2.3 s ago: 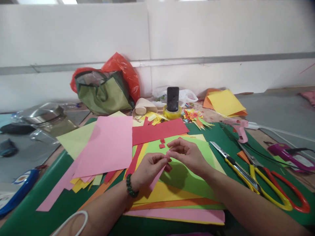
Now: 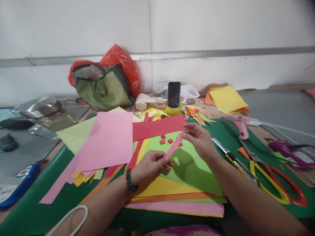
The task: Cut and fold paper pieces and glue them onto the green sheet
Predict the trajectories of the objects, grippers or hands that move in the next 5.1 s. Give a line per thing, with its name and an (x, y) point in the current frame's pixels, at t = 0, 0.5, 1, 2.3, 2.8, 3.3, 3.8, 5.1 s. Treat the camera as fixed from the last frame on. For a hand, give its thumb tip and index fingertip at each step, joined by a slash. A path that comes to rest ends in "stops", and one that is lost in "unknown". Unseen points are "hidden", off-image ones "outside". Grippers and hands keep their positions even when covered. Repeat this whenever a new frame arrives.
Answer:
pink paper strip: (173, 148) (175, 143) (176, 144) (176, 143) (176, 145) (165, 165) (163, 163) (154, 146)
left hand: (175, 157)/(172, 166) (174, 158)/(171, 149) (171, 158)/(164, 161) (171, 152)/(170, 163) (174, 165)/(174, 163) (174, 155)/(174, 165) (167, 148)/(162, 159) (158, 140)/(159, 141)
right hand: (180, 134)/(183, 127) (187, 128)/(191, 121) (188, 127)/(192, 121) (188, 128)/(192, 122) (187, 129)/(194, 123) (172, 140)/(177, 137) (166, 157)/(161, 159) (156, 156)/(161, 162)

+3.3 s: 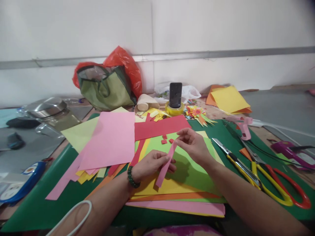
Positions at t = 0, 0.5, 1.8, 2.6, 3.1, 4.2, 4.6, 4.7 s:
pink paper strip: (166, 164) (164, 162) (156, 145) (160, 140) (153, 137) (155, 151) (157, 151) (157, 148)
left hand: (175, 155)/(175, 164) (168, 147)/(164, 158) (159, 139)/(160, 140) (167, 146)/(166, 150) (166, 144)/(165, 147) (155, 136)/(157, 139) (159, 139)/(162, 142) (162, 141)/(164, 143)
right hand: (174, 140)/(178, 136) (168, 157)/(163, 158) (158, 156)/(163, 162) (161, 154)/(168, 161) (161, 151)/(171, 158) (173, 156)/(164, 156) (165, 163)/(161, 166) (163, 159)/(161, 160)

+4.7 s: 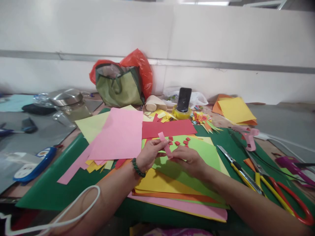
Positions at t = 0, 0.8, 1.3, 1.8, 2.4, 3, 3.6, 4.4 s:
pink paper strip: (166, 146) (168, 146) (170, 145) (174, 152) (173, 154) (173, 155) stops
left hand: (171, 140)/(172, 143) (176, 144)/(173, 149) (177, 148)/(175, 144) (179, 154)/(173, 138) (181, 150)/(177, 158) (181, 151)/(173, 159) (181, 154)/(174, 163) (176, 156)/(179, 153)
right hand: (171, 157)/(168, 159) (170, 154)/(174, 157) (172, 152)/(175, 149) (175, 152)/(176, 150) (177, 149)/(175, 150) (178, 151)/(175, 155) (176, 153)/(175, 151) (178, 153)/(176, 152)

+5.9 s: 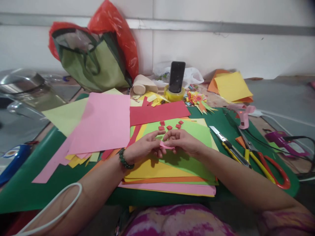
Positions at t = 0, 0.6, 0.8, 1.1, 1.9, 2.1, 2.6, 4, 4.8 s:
pink paper strip: (166, 146) (166, 141) (166, 141) (164, 139) (166, 135) (167, 135) (167, 134) (169, 136) (169, 136)
left hand: (167, 143)/(167, 132) (167, 142)/(165, 126) (166, 139)/(165, 128) (167, 138)/(165, 127) (164, 136)/(161, 132) (162, 134)/(166, 130) (163, 133)/(167, 131) (168, 137)/(168, 137) (169, 141)/(171, 137)
right hand: (162, 143)/(164, 141) (163, 139)/(167, 137) (163, 139)/(167, 137) (163, 139)/(166, 133) (167, 135)/(168, 137) (168, 135)/(168, 136) (169, 136)/(167, 134) (167, 136)/(166, 138) (167, 135)/(169, 140)

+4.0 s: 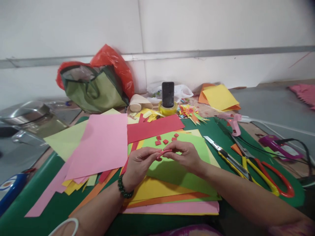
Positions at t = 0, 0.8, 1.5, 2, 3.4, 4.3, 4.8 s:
yellow utility knife: (227, 157) (227, 157) (227, 157) (227, 157) (227, 164) (197, 186) (195, 182)
left hand: (163, 154)/(163, 153) (164, 157)/(167, 152) (162, 154)/(165, 153) (161, 152)/(163, 152) (163, 153)/(166, 148) (161, 156)/(166, 144) (164, 160)/(165, 146)
right hand: (162, 153)/(162, 154) (162, 151)/(165, 155) (163, 154)/(165, 154) (163, 152)/(165, 154) (228, 169)/(227, 178) (200, 192)/(207, 208) (198, 190)/(203, 203)

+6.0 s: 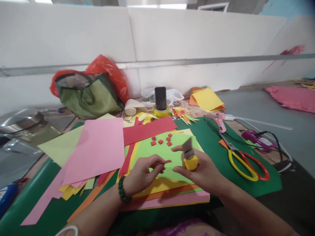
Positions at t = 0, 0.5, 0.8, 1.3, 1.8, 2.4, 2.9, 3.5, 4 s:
pink paper strip: (166, 162) (161, 159) (155, 153) (153, 155) (154, 155) (155, 155) (157, 156) (159, 156) (161, 160)
yellow utility knife: (190, 157) (185, 156) (182, 155) (187, 171) (188, 172) (187, 174) (188, 171) (177, 166) (180, 170)
left hand: (163, 164)/(166, 167) (167, 161)/(165, 164) (159, 153)/(159, 161) (154, 152)/(152, 160) (156, 150)/(155, 161) (157, 152)/(151, 164) (161, 152)/(153, 163) (165, 157)/(157, 168) (164, 160)/(156, 169)
right hand: (175, 166)/(178, 162) (166, 161)/(175, 165) (166, 165)/(175, 164) (189, 179)/(185, 176) (192, 181)/(186, 176) (191, 182)/(184, 177) (189, 177)/(186, 177) (178, 171)/(175, 167) (185, 173)/(180, 167)

